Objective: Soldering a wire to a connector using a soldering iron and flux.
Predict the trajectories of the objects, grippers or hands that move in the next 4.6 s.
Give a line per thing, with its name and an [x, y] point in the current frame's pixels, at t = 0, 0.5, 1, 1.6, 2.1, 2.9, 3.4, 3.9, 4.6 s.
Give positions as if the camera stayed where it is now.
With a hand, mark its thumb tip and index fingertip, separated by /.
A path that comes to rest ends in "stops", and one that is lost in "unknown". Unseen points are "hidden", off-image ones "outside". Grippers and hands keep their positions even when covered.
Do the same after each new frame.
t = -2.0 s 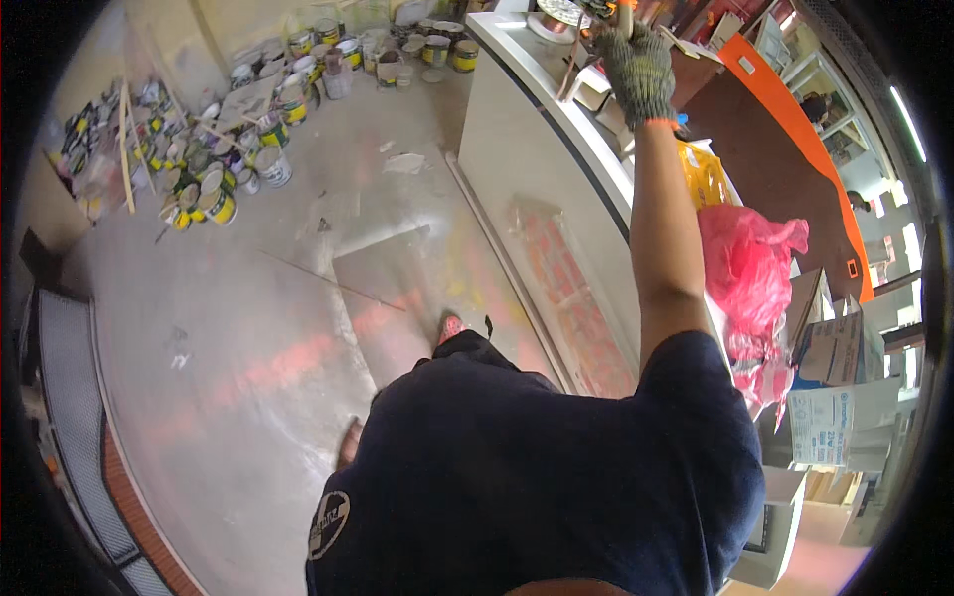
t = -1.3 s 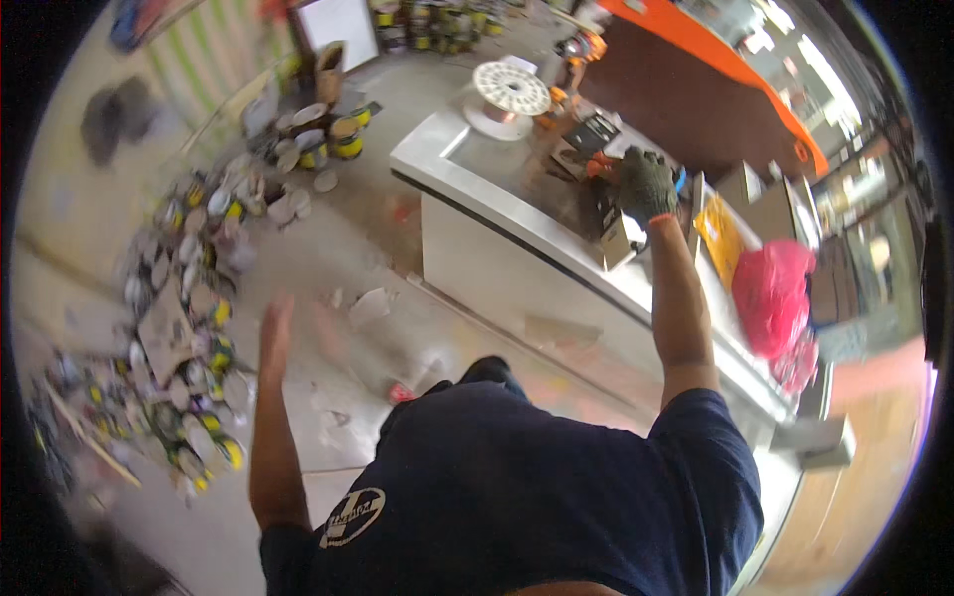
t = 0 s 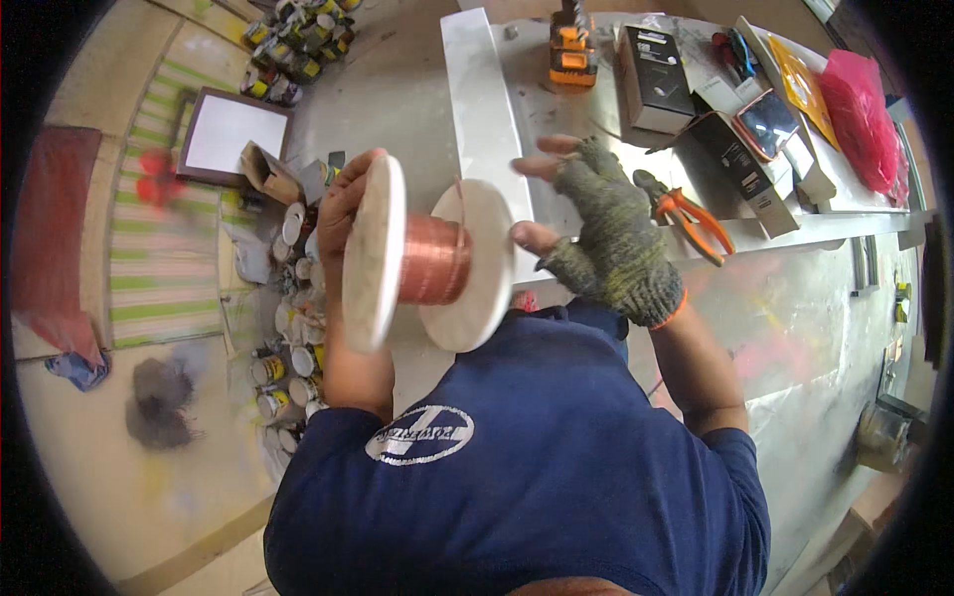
white spool of copper-colored wire: [428, 258] [433, 226] [480, 127] stops
orange-handled cutting pliers: [678, 210] [678, 210] [678, 210] [678, 210] [678, 210] [670, 205] [723, 239] [577, 281] [572, 259]
length of thin copper-colored wire: hidden hidden [554, 274] [616, 303] [644, 283] [580, 251] [611, 234] [645, 221] [625, 224]
left hand: [360, 181]/[372, 156] [400, 152]/[428, 135] [469, 202]/[463, 160] [518, 256]/[524, 251] [559, 277]/[575, 256] [525, 233]/[531, 228] [557, 215]/[563, 212] [567, 198]/[582, 167] [551, 201]/[559, 164]
right hand: [533, 230]/[532, 167] [521, 239]/[520, 214] [589, 324]/[592, 316] [707, 365]/[707, 367] [706, 344]/[707, 343] [686, 221]/[704, 199] [697, 271]/[706, 274] [556, 334]/[563, 292] [557, 323]/[553, 285]

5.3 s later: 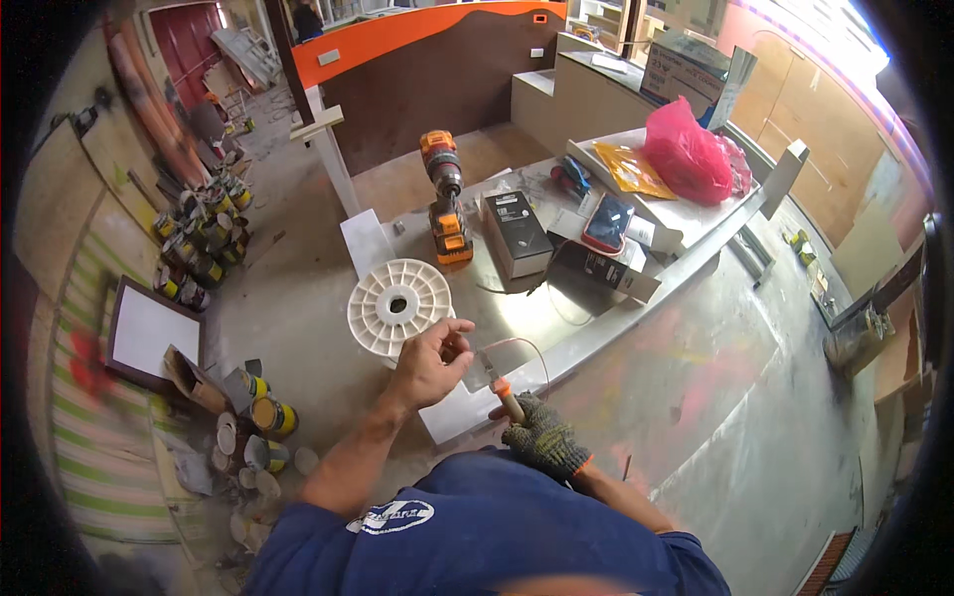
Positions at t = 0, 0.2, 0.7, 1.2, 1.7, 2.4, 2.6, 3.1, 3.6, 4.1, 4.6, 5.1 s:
orange-handled cutting pliers: [504, 392] [504, 386] [546, 381] [604, 418] [632, 457] [726, 484] [730, 486] [732, 483] [732, 483] [758, 474] [767, 458] [758, 441]
length of thin copper-colored wire: [529, 344] [529, 344] [562, 309] [567, 445] [667, 434] [762, 411] [764, 401] [764, 401] [767, 399] [761, 412] [742, 471] [727, 457]
left hand: [471, 355]/[471, 329] [496, 350]/[496, 333] [518, 320]/[515, 310] [570, 438]/[568, 428] [623, 469]/[617, 466] [761, 427]/[757, 421] [763, 426]/[759, 421] [760, 428]/[758, 423] [763, 433]/[762, 425] [754, 443]/[754, 434] [748, 469]/[757, 451] [731, 462]/[733, 455]
right hand: [508, 436]/[497, 416] [508, 429]/[504, 408] [538, 419]/[542, 408] [580, 443]/[578, 437] [649, 483]/[656, 459] [710, 520]/[712, 493] [714, 522]/[715, 492] [717, 518]/[724, 481] [719, 510]/[716, 497] [734, 484]/[731, 482] [747, 469]/[736, 471] [741, 457]/[730, 457]

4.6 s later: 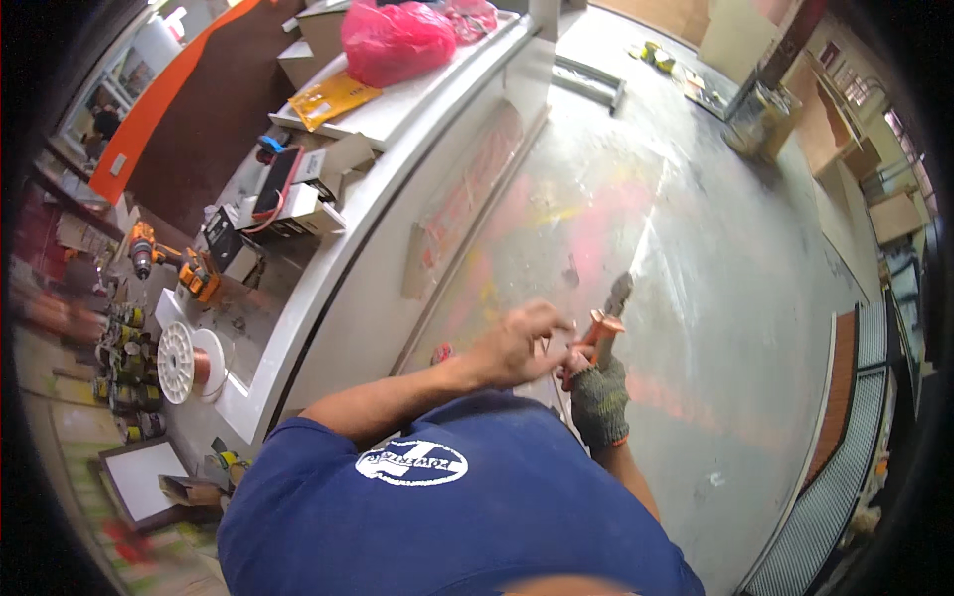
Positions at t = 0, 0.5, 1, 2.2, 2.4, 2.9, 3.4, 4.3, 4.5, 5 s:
orange-handled cutting pliers: [605, 325] [572, 309] [558, 306] [556, 353] [553, 350] [559, 348] [575, 343] [648, 200] [672, 150] [710, 91]
length of thin copper-colored wire: [563, 358] [529, 346] [523, 354] [495, 367] [526, 305] [514, 358] [535, 321] [633, 161] [662, 120] [700, 82]
left hand: [566, 354]/[570, 326] [538, 352]/[537, 342] [515, 329]/[510, 326] [519, 310]/[519, 304] [519, 313]/[520, 307] [529, 312]/[529, 304] [536, 306]/[524, 305] [634, 164]/[635, 162] [658, 120]/[658, 121] [700, 73]/[703, 74]
right hand: [572, 351]/[565, 354] [549, 341]/[542, 342] [530, 341]/[529, 348] [558, 400]/[546, 360] [559, 400]/[543, 360] [563, 394]/[547, 363] [565, 392]/[554, 366] [650, 228]/[640, 207] [671, 171]/[662, 155] [709, 103]/[708, 91]

